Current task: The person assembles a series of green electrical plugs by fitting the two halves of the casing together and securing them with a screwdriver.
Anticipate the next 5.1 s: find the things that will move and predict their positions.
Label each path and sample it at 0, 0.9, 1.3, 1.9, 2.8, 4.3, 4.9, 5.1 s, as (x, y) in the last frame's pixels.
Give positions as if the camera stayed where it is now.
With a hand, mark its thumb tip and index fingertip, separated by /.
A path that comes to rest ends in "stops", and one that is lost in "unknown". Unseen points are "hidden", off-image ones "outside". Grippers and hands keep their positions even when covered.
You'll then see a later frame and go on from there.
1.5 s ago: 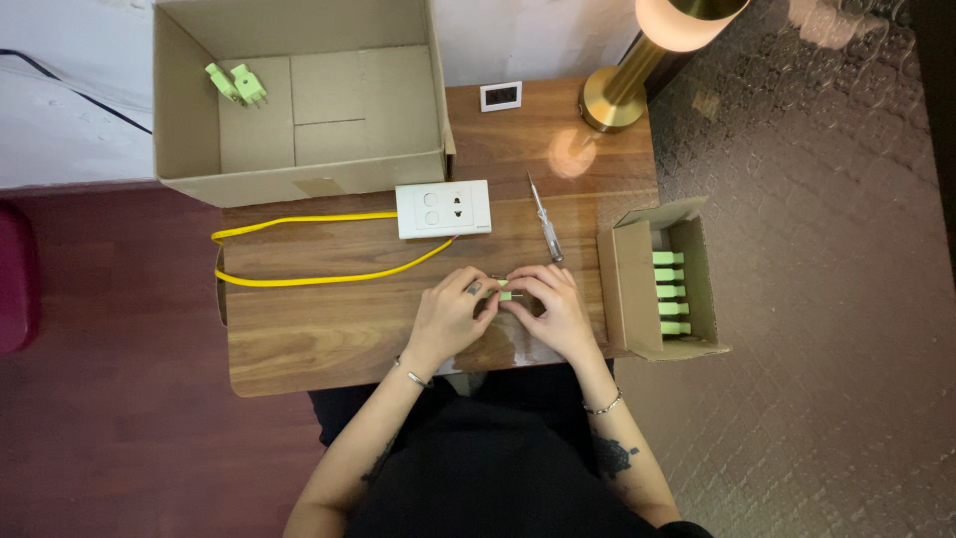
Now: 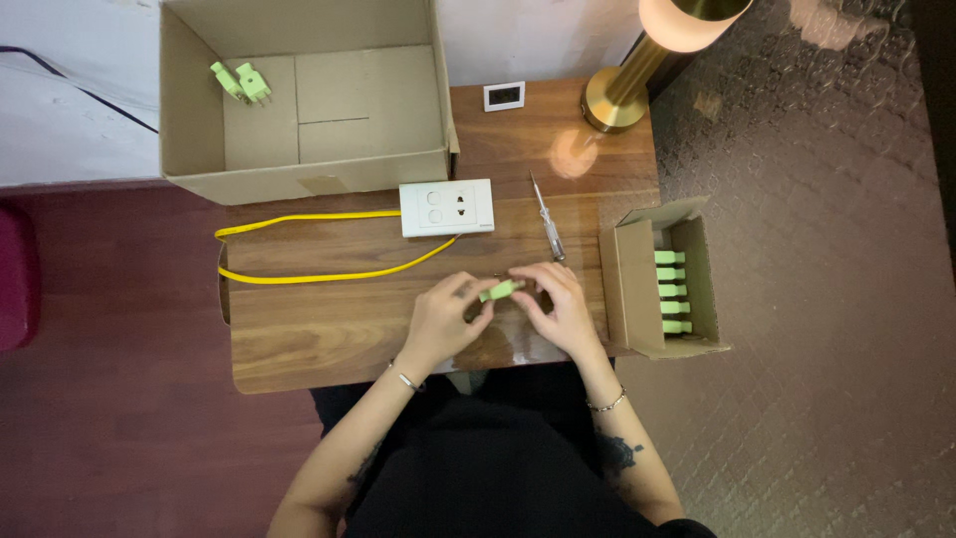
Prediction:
green electrical plug: (499, 290) (478, 259) (484, 268) (486, 266) (480, 261) (473, 261) stops
clear-handled screwdriver: (548, 223) (548, 223) (548, 223) (548, 223) (545, 237) (509, 288) stops
left hand: (490, 304)/(494, 288) (481, 270)/(479, 260) (490, 278)/(489, 266) (489, 279)/(488, 267) (480, 272)/(476, 263) (472, 274)/(469, 264) (472, 272)/(468, 259) (471, 271)/(467, 257)
right hand: (511, 293)/(510, 275) (500, 273)/(499, 274) (489, 274)/(487, 275) (492, 273)/(488, 276) (543, 246)/(554, 242) (526, 305)/(522, 296) (522, 294)/(517, 275) (517, 290)/(512, 277)

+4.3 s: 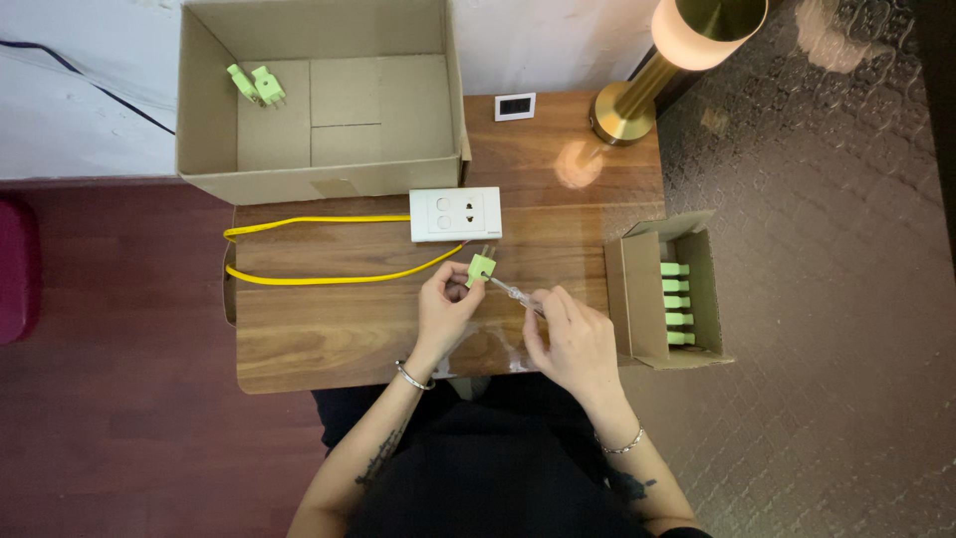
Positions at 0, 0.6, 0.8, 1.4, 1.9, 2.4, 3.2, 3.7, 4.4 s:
right hand: (534, 313)/(531, 304) (532, 302)/(527, 283) (526, 298)/(522, 285) (526, 299)/(523, 277) (524, 304)/(521, 274) (526, 310)/(520, 278) (520, 306)/(525, 289) (520, 296)/(533, 296) (516, 297)/(533, 292)

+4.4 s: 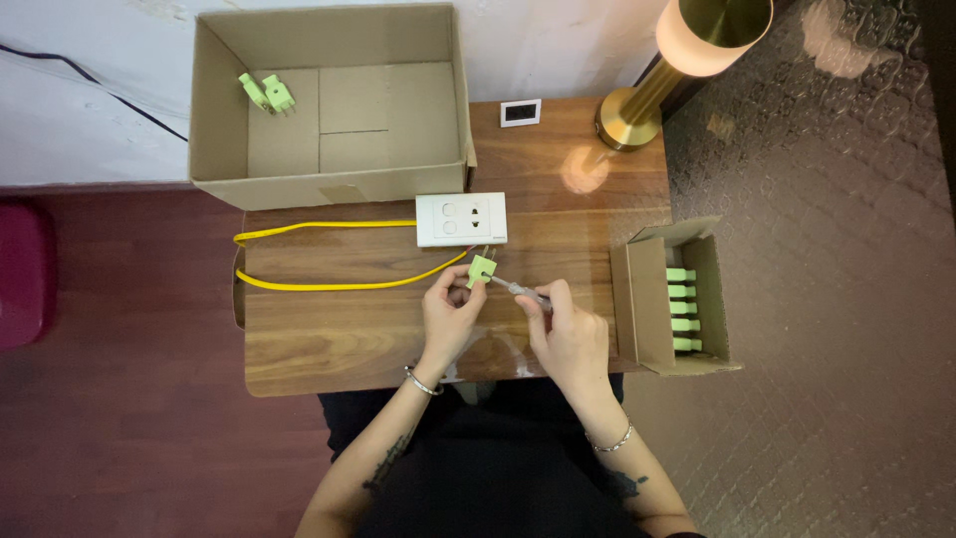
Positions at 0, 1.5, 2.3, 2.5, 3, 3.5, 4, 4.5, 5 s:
right hand: (521, 302)/(539, 298) (529, 312)/(526, 306) (520, 305)/(529, 305) (521, 306)/(532, 308) (524, 310)/(532, 306) (527, 309)/(532, 304) (519, 301)/(530, 301) (519, 299)/(533, 302) (544, 290)/(547, 298)

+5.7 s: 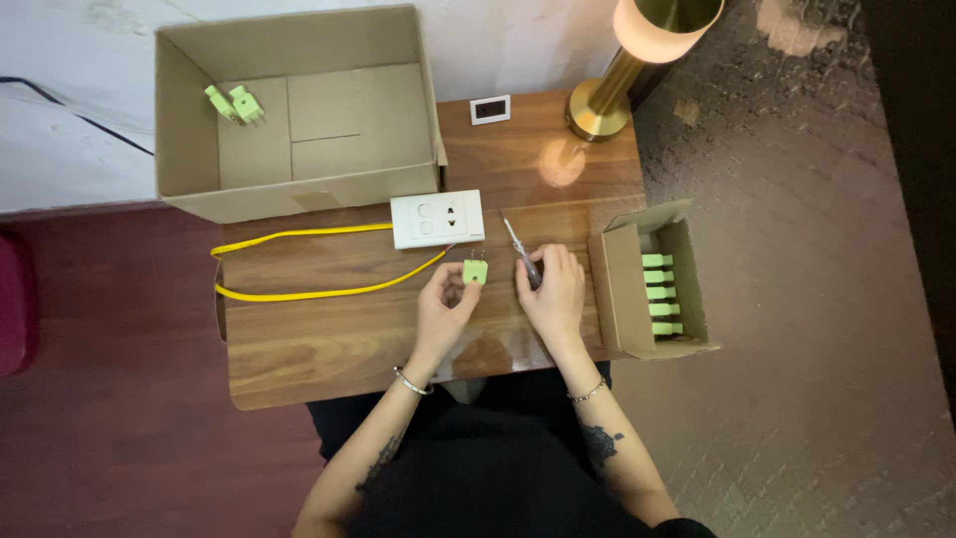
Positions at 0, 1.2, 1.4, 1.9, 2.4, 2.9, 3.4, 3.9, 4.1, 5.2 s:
green electrical plug: (245, 105) (245, 105) (245, 105) (245, 105) (245, 105) (266, 109) (285, 113) (306, 112) (313, 111) (479, 274)
left hand: (479, 282)/(474, 270) (647, 250)/(656, 253) (655, 247)/(663, 256) (646, 261)/(643, 262) (514, 146)/(510, 140) (241, 120)/(245, 113) (271, 118)/(257, 107) (319, 119)/(283, 110) (318, 120)/(292, 111) (485, 289)/(476, 267)
right hand: (521, 266)/(534, 263) (556, 252)/(573, 234) (559, 251)/(575, 235) (557, 256)/(573, 237) (551, 253)/(559, 238) (551, 266)/(549, 256) (549, 261)/(547, 253) (546, 253)/(542, 244) (547, 252)/(542, 246) (527, 258)/(527, 252)

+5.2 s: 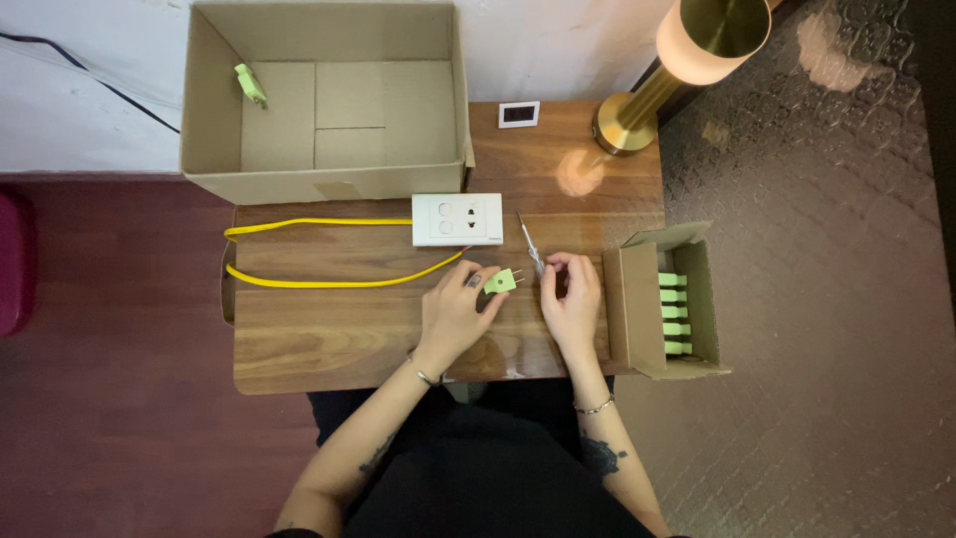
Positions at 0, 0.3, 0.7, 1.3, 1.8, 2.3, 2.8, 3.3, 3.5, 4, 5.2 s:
clear-handled screwdriver: (533, 250) (538, 263) (561, 264) (529, 266) (526, 268) (524, 271) stops
right hand: (549, 269)/(550, 263) (532, 277)/(549, 273) (553, 264)/(565, 262) (519, 263)/(526, 254) (519, 269)/(518, 253) (505, 271)/(513, 258) (506, 280)/(493, 262) (504, 280)/(509, 270) (518, 273)/(499, 260) (515, 269)/(499, 262) (502, 279)/(511, 268)

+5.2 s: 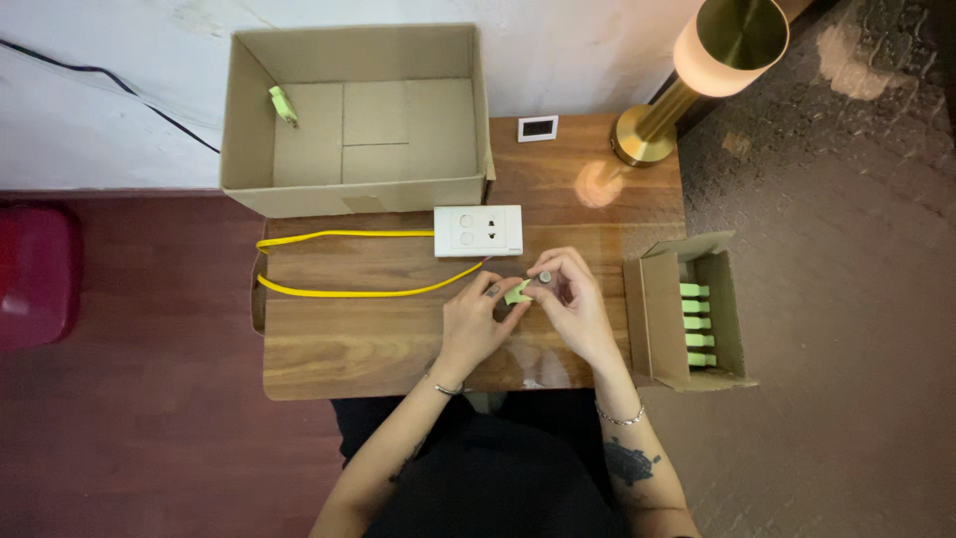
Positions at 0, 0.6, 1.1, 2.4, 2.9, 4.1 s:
right hand: (523, 288)/(531, 277) (517, 291)/(528, 278) (524, 293)/(522, 257) (533, 284)/(515, 272) (519, 297)/(520, 285) (516, 300)/(520, 269)

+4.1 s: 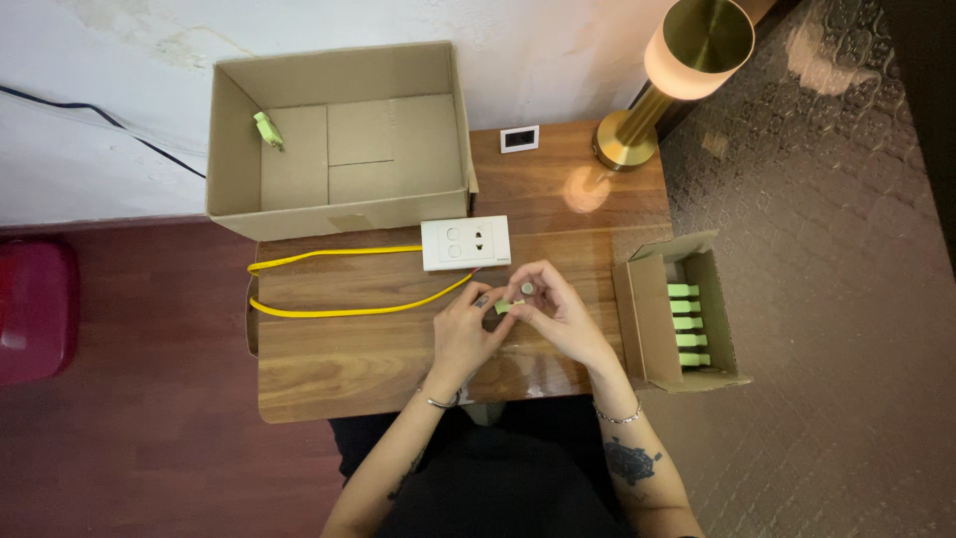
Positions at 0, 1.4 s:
right hand: (504, 309)/(508, 278) (515, 291)/(514, 275)

